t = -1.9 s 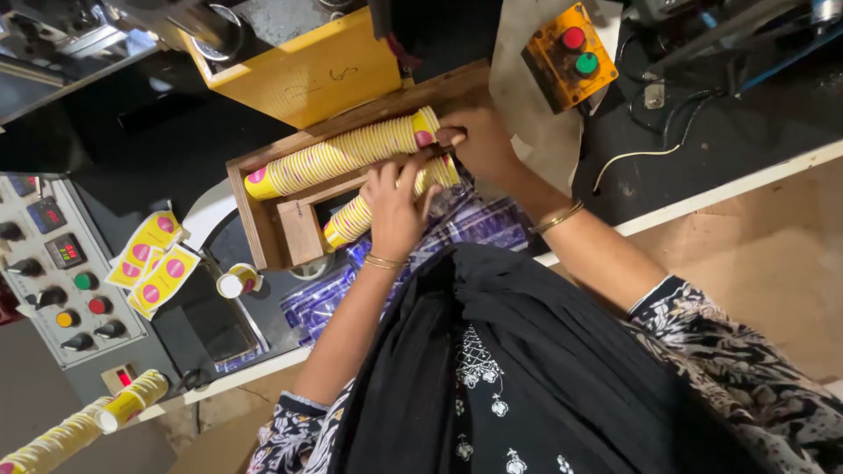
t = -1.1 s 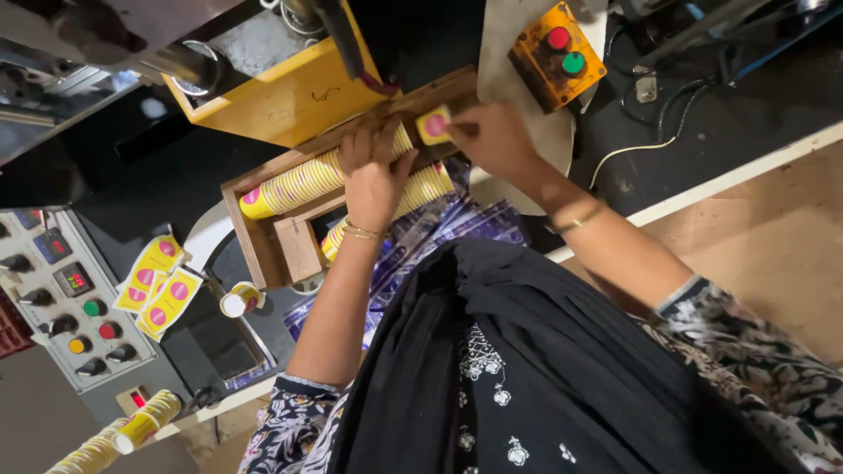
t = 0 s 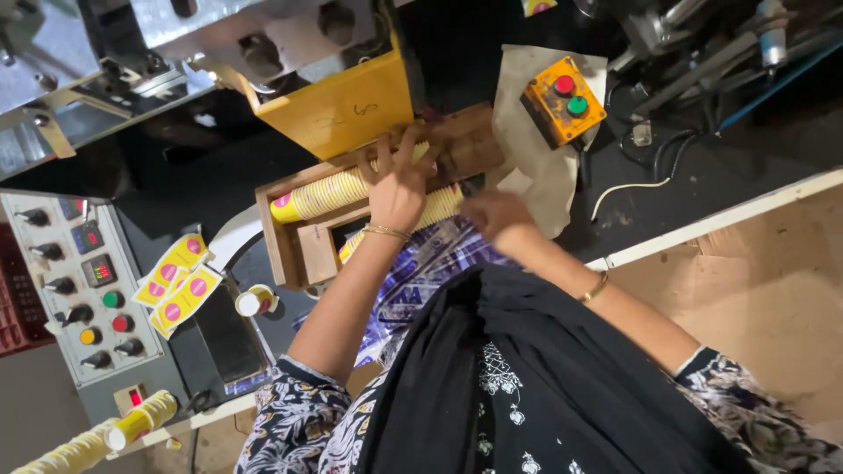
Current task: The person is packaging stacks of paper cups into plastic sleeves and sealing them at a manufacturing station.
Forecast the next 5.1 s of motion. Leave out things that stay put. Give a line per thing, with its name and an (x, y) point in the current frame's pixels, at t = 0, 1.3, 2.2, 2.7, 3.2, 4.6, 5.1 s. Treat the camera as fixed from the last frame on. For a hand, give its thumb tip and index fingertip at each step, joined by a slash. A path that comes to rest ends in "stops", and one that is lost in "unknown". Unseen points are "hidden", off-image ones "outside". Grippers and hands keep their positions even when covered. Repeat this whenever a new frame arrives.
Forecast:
clear plastic sleeve with blue print: hidden (436, 274) (390, 277) (305, 282) (711, 281) (649, 439) (631, 450)
left hand: (423, 169)/(434, 148) (351, 291)/(356, 285) (442, 293)/(448, 258) (432, 319)/(238, 286) (353, 388)/(324, 332) (519, 393)/(510, 400) (632, 414)/(601, 425)
right hand: (469, 216)/(462, 207) (510, 221)/(498, 216) unknown

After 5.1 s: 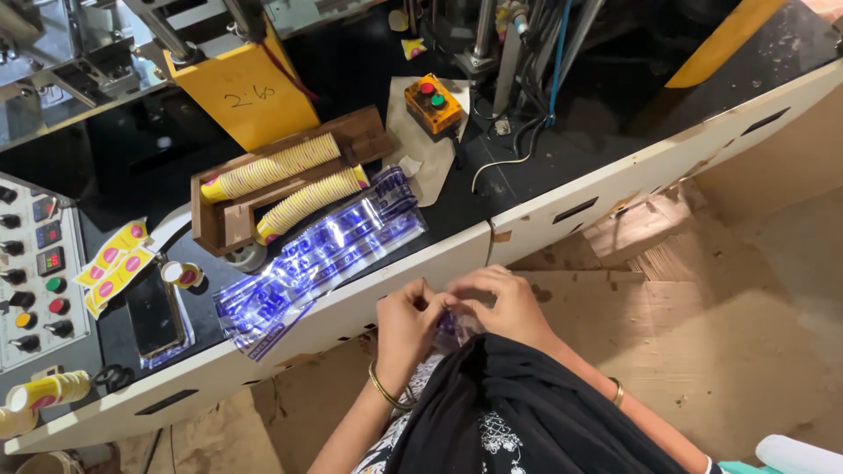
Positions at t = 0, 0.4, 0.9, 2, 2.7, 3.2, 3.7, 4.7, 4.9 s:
long stack of yellow paper cups: (270, 169) (270, 169) (270, 169) (270, 169) (270, 169) (272, 168) (268, 166) (330, 272) (378, 317)
clear plastic sleeve with blue print: (454, 327) (443, 305) (458, 319) (422, 314) (420, 221) (366, 207) (359, 203) (417, 173) (420, 148)
left hand: (452, 296)/(433, 311) (443, 297)/(435, 308) (434, 309)/(433, 298) (399, 294)/(393, 299) (271, 234)/(269, 226) (226, 189)/(221, 170) (216, 187)/(214, 167) (325, 144)/(354, 111) (372, 185)/(394, 146)
right hand: (459, 303)/(458, 281) (469, 299)/(457, 276) (466, 297)/(454, 289) (460, 328)/(448, 329) (402, 177)/(401, 175) (343, 168)/(346, 172) (355, 168)/(356, 174) (405, 119)/(426, 109) (408, 112)/(433, 113)

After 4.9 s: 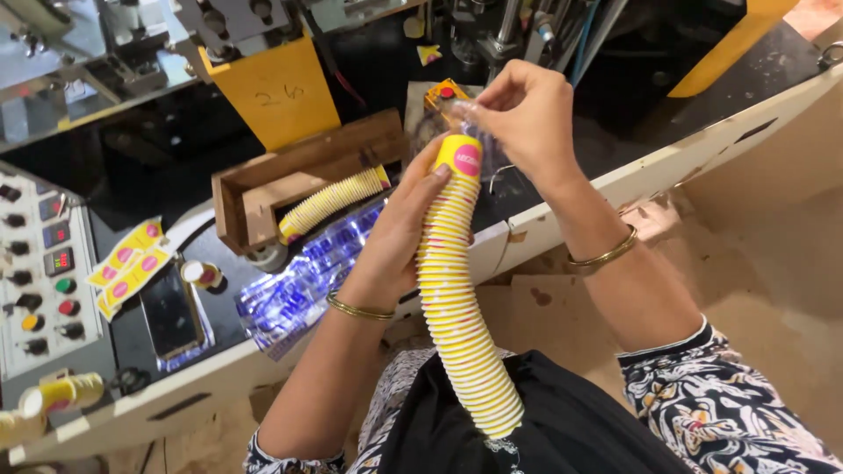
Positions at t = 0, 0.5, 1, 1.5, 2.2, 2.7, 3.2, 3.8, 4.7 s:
long stack of yellow paper cups: (450, 292) (461, 331) (411, 329) (376, 328) (423, 313) (425, 311) hidden hidden hidden
clear plastic sleeve with blue print: (472, 138) (477, 180) (425, 180) (382, 174) (407, 159) (425, 283) (412, 352) (407, 330) (440, 331)
left hand: (442, 168)/(451, 135) (435, 208)/(431, 160) (359, 212)/(355, 161) (346, 210)/(342, 159) (380, 197)/(367, 174) (412, 393)/(393, 387) (402, 335)/(393, 324) (373, 325)/(374, 320) (430, 323)/(437, 326)
right hand: (462, 104)/(486, 105) (458, 137)/(461, 137) (402, 138)/(412, 129) (357, 131)/(360, 131) (437, 213)/(449, 223) (475, 408)/(495, 403) (431, 334)/(441, 335) (448, 322)/(439, 313) (463, 357)/(460, 353)

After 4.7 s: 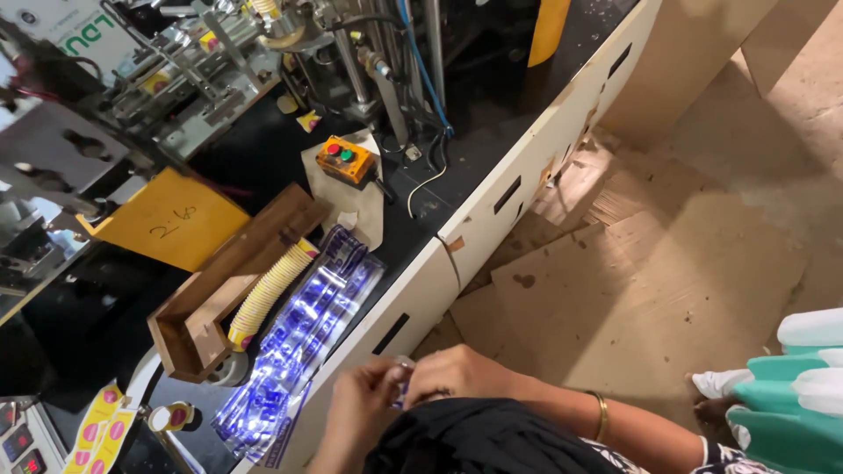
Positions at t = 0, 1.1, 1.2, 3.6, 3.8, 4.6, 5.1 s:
clear plastic sleeve with blue print: (402, 382) (437, 351) (431, 350) hidden hidden hidden hidden
long stack of yellow paper cups: hidden hidden hidden outside outside (282, 13) (273, 253)
left hand: (397, 374)/(407, 374) (427, 352)/(424, 349) (421, 349)/(419, 349) outside outside (246, 150)/(202, 84) (210, 301)/(212, 275)
right hand: (421, 403)/(418, 400) (437, 336)/(433, 321) (432, 340)/(428, 324) unknown

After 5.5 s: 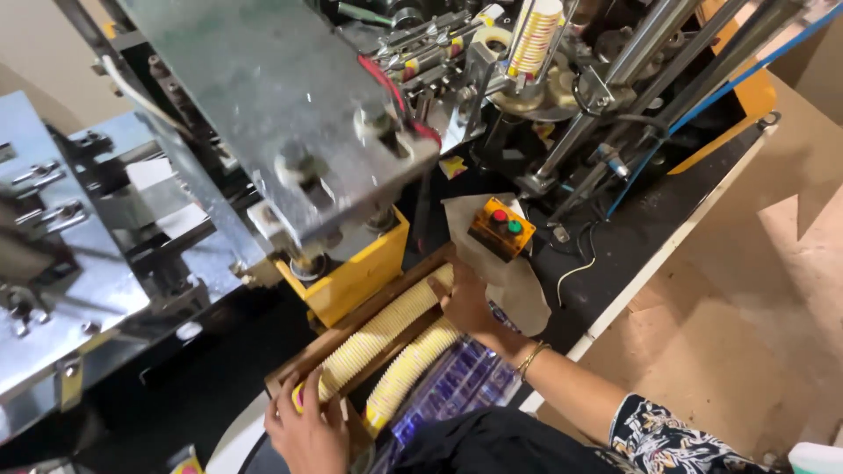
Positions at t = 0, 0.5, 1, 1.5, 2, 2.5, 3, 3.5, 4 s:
left hand: (337, 398)/(318, 370) (309, 396)/(297, 378) (318, 406)/(304, 393) (407, 437)/(408, 417) (533, 376)/(538, 360) outside outside (814, 128)/(815, 118) (817, 110)/(812, 108)
right hand: (433, 280)/(448, 255) (446, 277)/(454, 250) (461, 294)/(462, 272) (513, 368)/(508, 348) (653, 375)/(640, 365) outside outside outside (812, 85)/(802, 87)

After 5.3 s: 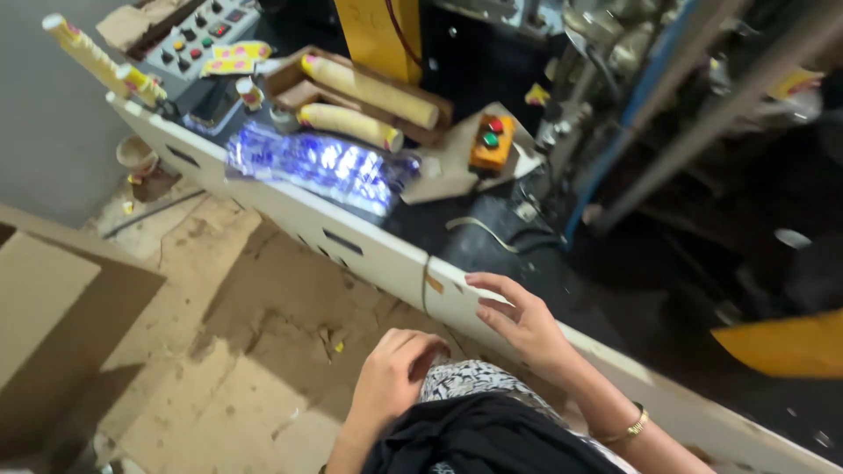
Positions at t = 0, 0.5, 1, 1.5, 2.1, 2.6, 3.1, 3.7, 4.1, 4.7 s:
long stack of yellow paper cups: (370, 91) (370, 91) (370, 91) (370, 91) (370, 91) (408, 92) (405, 71) (393, 72) stops
short stack of yellow paper cups: hidden hidden hidden hidden hidden hidden (461, 104) (461, 107) (454, 143) (449, 134)
left hand: (431, 359)/(442, 347) (288, 153)/(288, 141) (340, 93)/(337, 65) (337, 102)/(342, 70) (340, 70)/(347, 65) (382, 96)/(391, 86) (430, 107)/(439, 86) (434, 114)/(446, 86) (385, 109)/(396, 88) (365, 128)/(379, 111)
right hand: (479, 310)/(469, 281) (399, 152)/(418, 131) (318, 135)/(335, 127) (313, 137)/(324, 136) (452, 132)/(478, 120) (454, 144)/(473, 123) (440, 118)/(454, 89) (445, 119)/(461, 95) (442, 150)/(464, 134) (424, 152)/(448, 130)

